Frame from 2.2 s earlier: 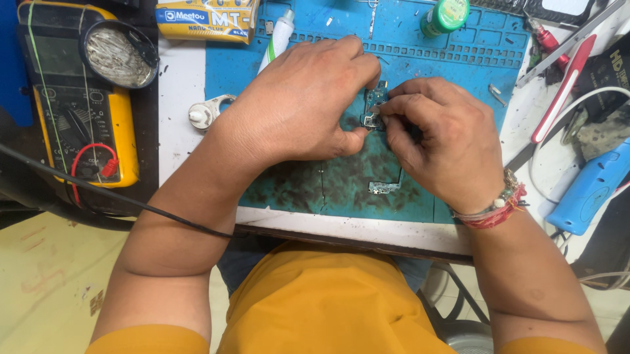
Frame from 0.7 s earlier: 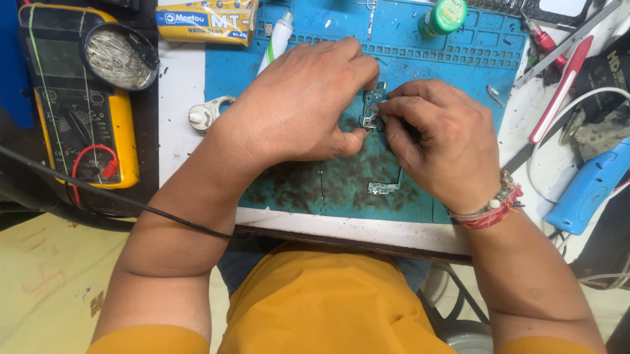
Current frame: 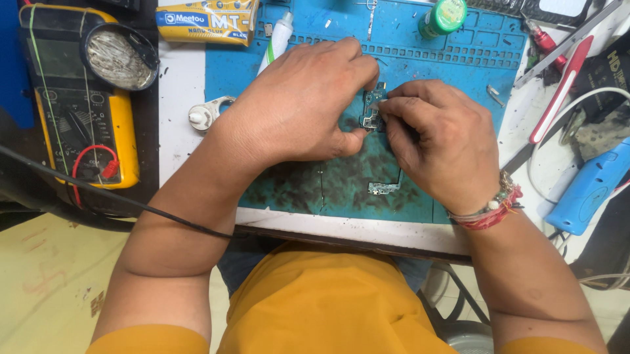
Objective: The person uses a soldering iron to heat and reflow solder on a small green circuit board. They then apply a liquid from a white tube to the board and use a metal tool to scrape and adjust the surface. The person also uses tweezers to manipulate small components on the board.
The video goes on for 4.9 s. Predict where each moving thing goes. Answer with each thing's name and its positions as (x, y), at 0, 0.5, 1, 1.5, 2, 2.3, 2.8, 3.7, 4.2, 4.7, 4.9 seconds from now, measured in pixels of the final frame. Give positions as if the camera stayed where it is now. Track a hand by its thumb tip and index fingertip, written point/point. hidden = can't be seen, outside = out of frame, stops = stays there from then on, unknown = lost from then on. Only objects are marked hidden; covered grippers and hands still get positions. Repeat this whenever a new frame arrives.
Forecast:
small green circuit board: (372, 112) (372, 113) (372, 112) (371, 113) (372, 113) (378, 112) (391, 114) (400, 156) (400, 156) (400, 156) (387, 156)
metal tweezers: (566, 44) (566, 44) (566, 44) (566, 44) (566, 44) (566, 44) (566, 44) (544, 66) (566, 69) (563, 86) (535, 113)
left hand: (359, 138)/(362, 85) (359, 137)/(362, 84) (358, 138)/(362, 84) (358, 139)/(362, 85) (358, 138)/(363, 85) (357, 133)/(360, 83) (216, 126)/(240, 118) (337, 193)/(332, 184) (349, 175)/(349, 157) (366, 119)/(359, 107) (380, 105)/(369, 96)
right hand: (389, 117)/(386, 108) (390, 119)/(385, 106) (391, 120)/(384, 107) (390, 120)/(384, 109) (390, 121)/(384, 111) (408, 101)/(407, 96) (374, 118)/(391, 85) (570, 63)/(569, 52) (584, 80)/(582, 63) (582, 80)/(567, 77) (496, 81)/(496, 84)

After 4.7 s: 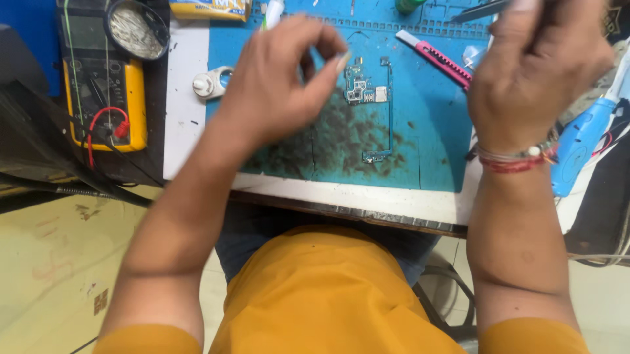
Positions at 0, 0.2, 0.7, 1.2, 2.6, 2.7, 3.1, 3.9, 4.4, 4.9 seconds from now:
small green circuit board: (361, 90) (356, 94) (350, 87) (345, 84) stops
metal tweezers: (497, 7) (478, 36) (422, 64) (412, 60) stops
left hand: (338, 65)/(333, 57) (354, 59)/(345, 53) (335, 74)/(335, 64) (331, 72)/(336, 66) stops
right hand: (524, 15)/(514, 18) (453, 28)/(456, 33) (372, 101)/(372, 83) (367, 93)/(373, 78) stops

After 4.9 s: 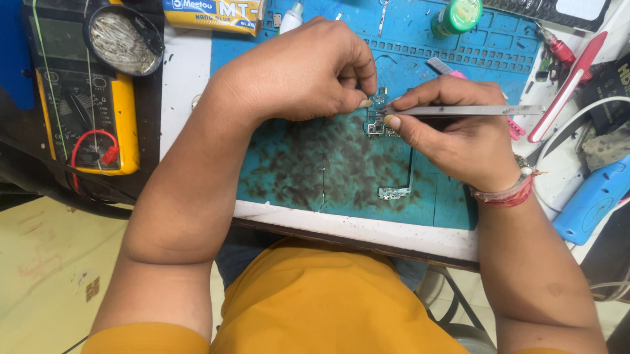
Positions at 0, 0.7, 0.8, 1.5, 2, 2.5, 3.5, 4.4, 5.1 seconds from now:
small green circuit board: (376, 122) (376, 123) (377, 123) (377, 123) (383, 124) (410, 142) (377, 135) (382, 106) (379, 106)
metal tweezers: (461, 110) (459, 111) (461, 109) (462, 109) (503, 109) (548, 92) (533, 81) (478, 104) (480, 106)
pink utility knife: (459, 76) (459, 76) (459, 76) (459, 76) (459, 76) (459, 76) (507, 67) stops
left hand: (353, 102)/(363, 91) (354, 102)/(363, 91) (354, 102)/(363, 91) (354, 103)/(363, 91) (354, 103)/(365, 92) (388, 167)/(412, 136) (359, 137)/(385, 54) (362, 112)/(394, 24) (367, 137)/(375, 80)
right hand: (393, 122)/(401, 107) (393, 122)/(402, 108) (394, 120)/(402, 106) (395, 120)/(403, 107) (435, 99)/(443, 88) (507, 70)/(530, 49) (503, 70)/(523, 62) (449, 83)/(472, 57) (417, 100)/(419, 79)

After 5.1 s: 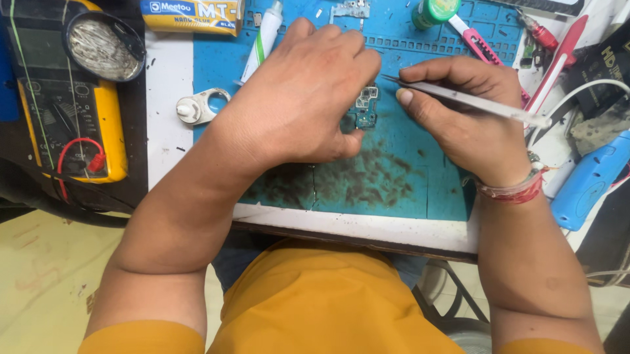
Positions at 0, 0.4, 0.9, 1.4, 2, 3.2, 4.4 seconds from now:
metal tweezers: (466, 100) (464, 100) (453, 111) (451, 110) (450, 111) (449, 114) (448, 116)
left hand: (355, 136)/(360, 79) (357, 122)/(350, 71) (353, 118)/(348, 75) stops
right hand: (403, 97)/(405, 76) (396, 98)/(404, 84) (388, 109)/(397, 103) (387, 108)/(396, 102) (386, 108)/(395, 101) (386, 111)/(396, 105) (385, 113)/(394, 107)

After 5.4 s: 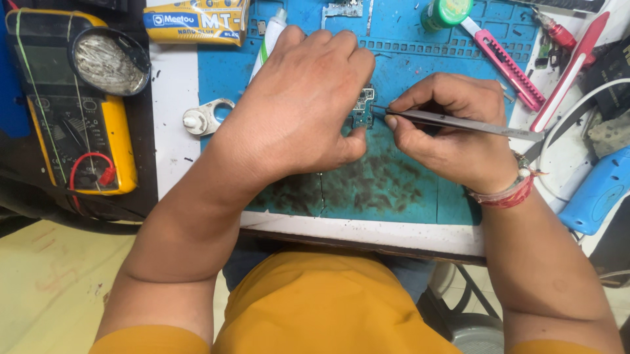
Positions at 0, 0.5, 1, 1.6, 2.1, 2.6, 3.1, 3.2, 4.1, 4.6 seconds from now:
metal tweezers: (457, 122) (476, 107) (460, 126) (456, 126) stops
right hand: (394, 120)/(403, 109) (409, 109)/(417, 91) (396, 120)/(403, 118) stops

